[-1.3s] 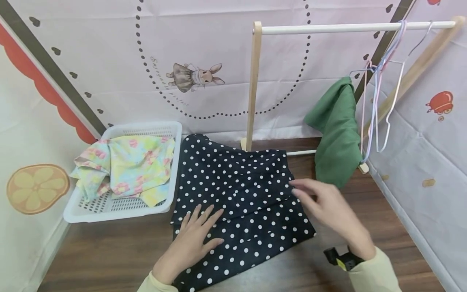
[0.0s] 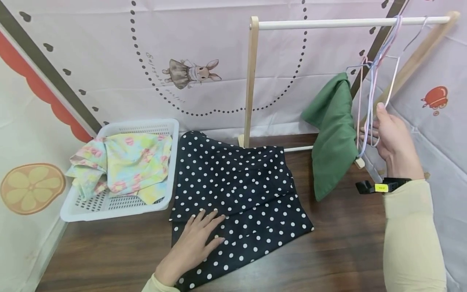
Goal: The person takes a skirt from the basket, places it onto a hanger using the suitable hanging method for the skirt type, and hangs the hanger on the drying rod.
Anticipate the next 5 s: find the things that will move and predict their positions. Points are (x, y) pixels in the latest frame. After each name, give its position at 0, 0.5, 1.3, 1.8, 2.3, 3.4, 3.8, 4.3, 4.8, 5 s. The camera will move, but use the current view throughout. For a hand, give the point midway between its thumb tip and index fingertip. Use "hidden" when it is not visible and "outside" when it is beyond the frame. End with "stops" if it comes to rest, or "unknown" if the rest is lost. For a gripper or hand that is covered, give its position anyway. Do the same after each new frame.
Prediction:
white wire hanger: (384, 90) (390, 88) (413, 87) (432, 92) (464, 107) (361, 151) (330, 161) (313, 173) (308, 176) (308, 176)
right hand: (362, 109) (369, 111) (383, 117) (401, 136) (423, 164) (349, 193) (323, 195) (304, 205) stops

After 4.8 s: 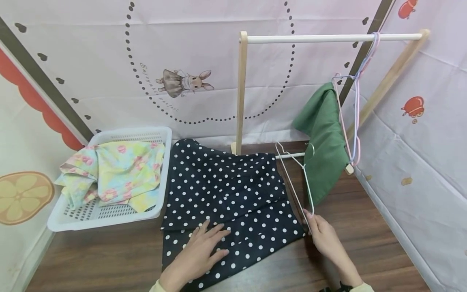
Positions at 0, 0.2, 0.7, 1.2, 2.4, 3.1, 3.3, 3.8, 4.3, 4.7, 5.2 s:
white wire hanger: (298, 181) (298, 181) (299, 183) (298, 184) (296, 191) (291, 190) (293, 192) (296, 198) (294, 194) (290, 190) (288, 186)
left hand: (220, 239) (224, 240) (239, 242) (246, 248) (245, 234) (248, 240) (248, 241) (247, 238) (248, 237) (247, 238) (250, 251)
right hand: (295, 211) (295, 213) (299, 224) (300, 231) (297, 248) (290, 249) (293, 252) (297, 259) (295, 253) (291, 247) (288, 241)

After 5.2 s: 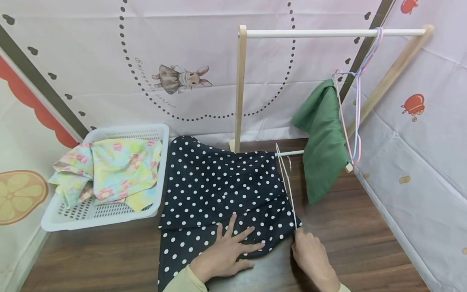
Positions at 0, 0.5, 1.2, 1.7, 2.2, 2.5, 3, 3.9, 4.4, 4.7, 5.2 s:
left hand: (249, 251) (251, 253) (246, 174) (251, 157) (251, 154) (250, 155) (249, 146) (255, 152) stops

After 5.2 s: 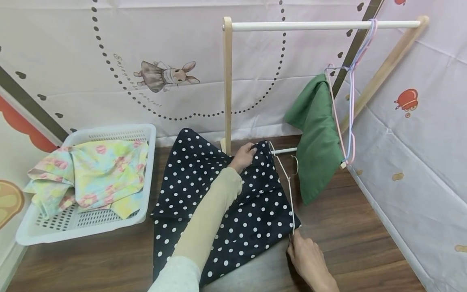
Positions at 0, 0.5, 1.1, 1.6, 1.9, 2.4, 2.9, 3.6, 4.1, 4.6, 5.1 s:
left hand: (249, 149) (253, 151) (253, 151) (260, 163) (257, 155) (257, 155) (250, 193) (199, 232) (201, 232) unknown
right hand: (284, 241) (284, 240) (282, 241) (282, 242) (283, 243) (278, 244) (279, 245) (276, 241) (273, 243) (270, 245) (269, 248)

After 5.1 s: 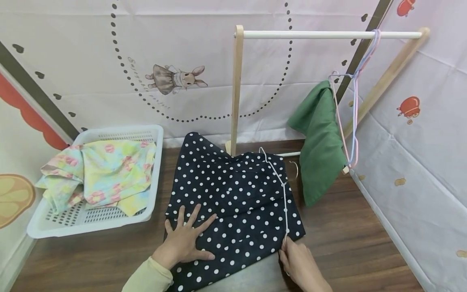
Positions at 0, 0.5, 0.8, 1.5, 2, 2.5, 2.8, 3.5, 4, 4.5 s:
white wire hanger: (283, 187) (279, 187) (277, 187) (271, 192) (270, 189) (269, 186) (271, 186) (269, 188) (274, 185) (270, 189)
right hand: (272, 249) (271, 251) (268, 250) (264, 254) (264, 252) (264, 245) (265, 246) (271, 244) (277, 242) (272, 247)

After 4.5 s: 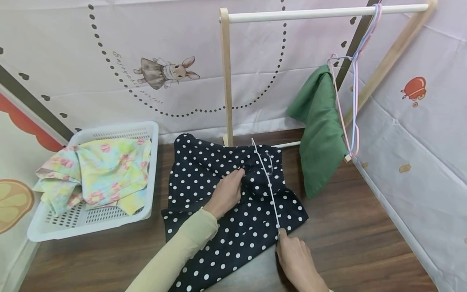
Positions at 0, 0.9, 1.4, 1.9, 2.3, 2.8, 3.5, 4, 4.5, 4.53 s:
white wire hanger: (269, 182) (271, 182) (272, 182) (261, 185) (270, 184) (280, 185) (275, 183) stops
left hand: (233, 180) (241, 149) (240, 144) (241, 149) (242, 148) (257, 213) (259, 233) (264, 232) (268, 236) (268, 237)
right hand: (271, 240) (277, 240) (279, 241) (282, 240) (276, 246) (278, 245) (270, 247) (267, 245) stops

